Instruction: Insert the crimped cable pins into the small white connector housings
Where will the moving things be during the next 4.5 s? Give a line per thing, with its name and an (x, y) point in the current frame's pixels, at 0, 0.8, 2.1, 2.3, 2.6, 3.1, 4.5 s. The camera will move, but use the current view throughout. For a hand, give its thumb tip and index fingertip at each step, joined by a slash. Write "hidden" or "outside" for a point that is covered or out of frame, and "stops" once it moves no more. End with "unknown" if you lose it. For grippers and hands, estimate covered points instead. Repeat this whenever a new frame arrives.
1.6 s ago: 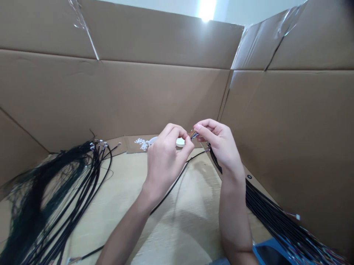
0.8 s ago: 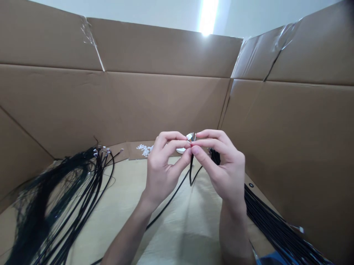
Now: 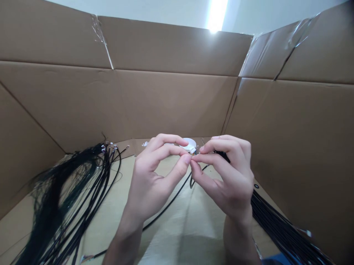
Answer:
black cable with white connector and loose pins: (191, 185) (199, 189) (197, 181) stops
left hand: (186, 155)/(192, 160) (186, 150)/(191, 158) (198, 150)/(193, 164) (198, 151)/(193, 164) (198, 148)/(196, 161) (198, 147)/(197, 161) (201, 149)/(193, 164)
right hand: (196, 155)/(194, 163) (194, 159)/(196, 165) (202, 161)/(204, 167) (201, 160)/(205, 168) (199, 160)/(205, 168) (208, 158)/(208, 168) (210, 158)/(209, 172)

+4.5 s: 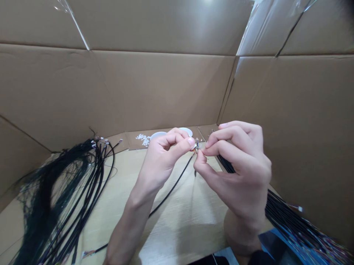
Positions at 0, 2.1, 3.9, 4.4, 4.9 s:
black cable with white connector and loose pins: (195, 174) (256, 162) (258, 151) (252, 148) (225, 155)
black cable with white connectors: (154, 211) (154, 211) (154, 211) (120, 234) (205, 148)
right hand: (208, 148)/(206, 165) outside (351, 123)/(314, 123) (327, 118)/(320, 121) (215, 124)/(211, 135)

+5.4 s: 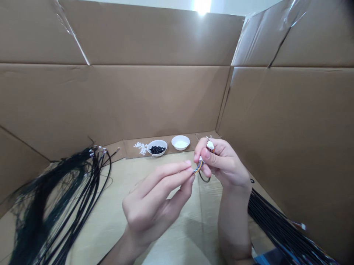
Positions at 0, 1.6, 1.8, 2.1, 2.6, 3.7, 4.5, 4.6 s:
black cable with white connector and loose pins: (205, 181) (189, 197) (192, 219) (192, 246) (177, 263) (158, 239) (155, 241) (154, 243)
black cable with white connectors: (196, 170) (177, 135) (177, 141) (97, 239) (76, 254) stops
left hand: (186, 173)/(192, 176) (171, 138)/(172, 148) (180, 146)/(176, 152) (185, 162)/(182, 168) (184, 151)/(192, 146) (172, 160)/(158, 147) (167, 157)/(166, 157) (163, 157)/(166, 160)
right hand: (198, 153)/(194, 165) (206, 131)/(196, 142) (209, 132)/(211, 141) (213, 138)/(218, 141) (190, 144)/(181, 165) (179, 148)/(175, 165) (175, 147)/(174, 164) (176, 146)/(175, 161)

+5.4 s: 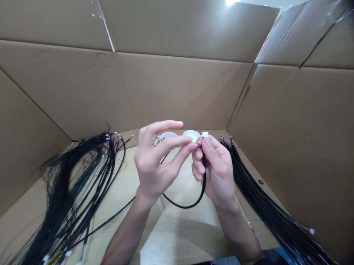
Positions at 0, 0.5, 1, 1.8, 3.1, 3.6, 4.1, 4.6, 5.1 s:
black cable with white connector and loose pins: (187, 207) (189, 195) (186, 211) (186, 207) (189, 203) (191, 206) (192, 200) (194, 196) (196, 195)
left hand: (191, 140)/(191, 140) (189, 146)/(192, 152) (191, 149)/(188, 143) (185, 156)/(189, 160) (194, 149)/(198, 157) (198, 153)/(196, 169) (196, 150)/(198, 165) (200, 148)/(202, 163) (202, 147)/(205, 160)
right hand: (204, 135)/(199, 151) (193, 147)/(187, 152) (191, 155)/(191, 158) (195, 160)/(196, 166) (193, 162)/(197, 166) (190, 169)/(196, 174) (201, 165)/(205, 171) (204, 160)/(210, 169) (210, 158)/(212, 168)

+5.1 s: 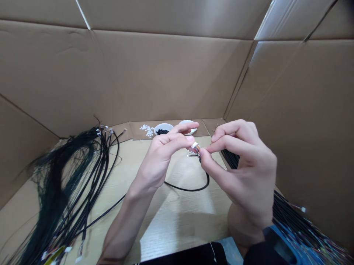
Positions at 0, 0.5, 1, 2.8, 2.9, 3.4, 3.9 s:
black cable with white connector and loose pins: (189, 190) (191, 189) (192, 189) (190, 184) (191, 186) (192, 176) (194, 181)
black cable with white connectors: (120, 200) (120, 200) (120, 200) hidden (119, 209) (96, 225) (189, 157)
right hand: (205, 149)/(206, 160) (209, 150)/(207, 161) (211, 147)/(208, 161) (235, 119)/(238, 126) (232, 117)/(238, 122) (201, 133)/(209, 128) (212, 134)/(208, 135)

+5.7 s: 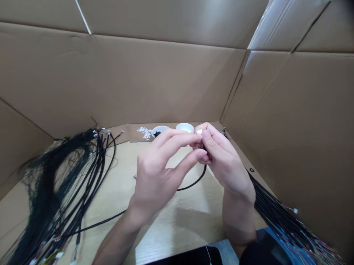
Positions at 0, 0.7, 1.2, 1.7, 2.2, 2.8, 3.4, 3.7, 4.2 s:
black cable with white connector and loose pins: (188, 186) (174, 199) (170, 202) (170, 197) (166, 200) (165, 202) (167, 197) stops
left hand: (202, 149)/(204, 140) (181, 135)/(182, 141) (186, 138)/(165, 131) (187, 145)/(170, 131) (173, 127)/(153, 120) (176, 136)/(165, 123) (171, 144)/(172, 153) (174, 146)/(174, 153) (169, 133)/(173, 135)
right hand: (202, 128)/(195, 144) (188, 145)/(186, 134) (187, 144)/(188, 134) (192, 133)/(200, 128) (175, 141)/(176, 130) (171, 148)/(170, 148) (173, 154)/(173, 157) (175, 154)/(174, 156) (179, 153)/(180, 158)

